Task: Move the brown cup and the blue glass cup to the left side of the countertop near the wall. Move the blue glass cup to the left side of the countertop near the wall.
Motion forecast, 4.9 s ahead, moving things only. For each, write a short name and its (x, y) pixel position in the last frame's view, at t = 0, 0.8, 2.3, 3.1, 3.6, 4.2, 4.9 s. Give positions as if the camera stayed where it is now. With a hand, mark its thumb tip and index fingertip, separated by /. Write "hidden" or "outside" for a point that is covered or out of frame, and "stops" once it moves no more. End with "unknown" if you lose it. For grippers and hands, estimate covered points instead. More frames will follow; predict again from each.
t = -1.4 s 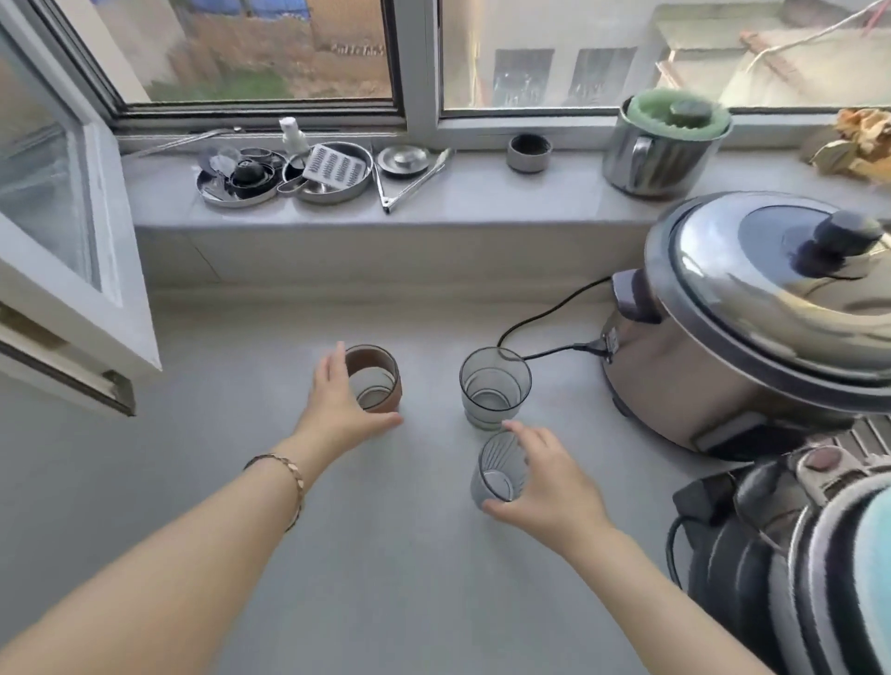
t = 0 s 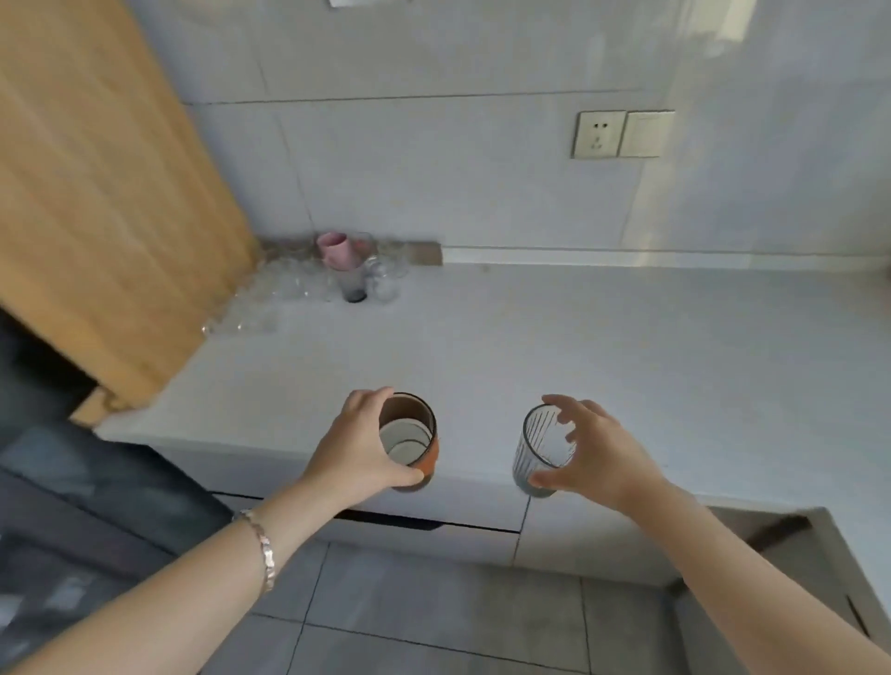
brown banded glass cup: (408, 440) (294, 322) (298, 311) stops
ribbed blue-gray glass: (542, 450) (348, 305) (310, 274) hidden hidden hidden hidden
left hand: (428, 467)/(398, 381) (292, 315)/(276, 283) (315, 308)/(331, 285) (824, 614)/(819, 615) outside outside outside
right hand: (527, 478)/(537, 395) (348, 328)/(354, 290) (359, 334)/(375, 332) outside unknown

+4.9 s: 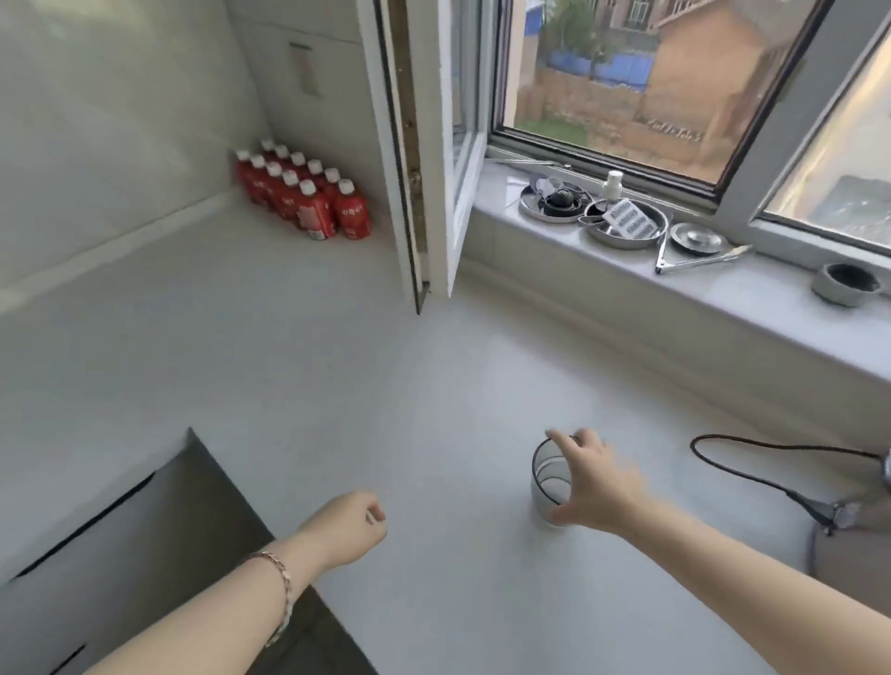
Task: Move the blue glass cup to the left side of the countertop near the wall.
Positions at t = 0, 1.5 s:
smooth blue-gray glass: (554, 480) outside
left hand: (384, 519)/(386, 519) outside
right hand: (548, 506)/(546, 425) outside

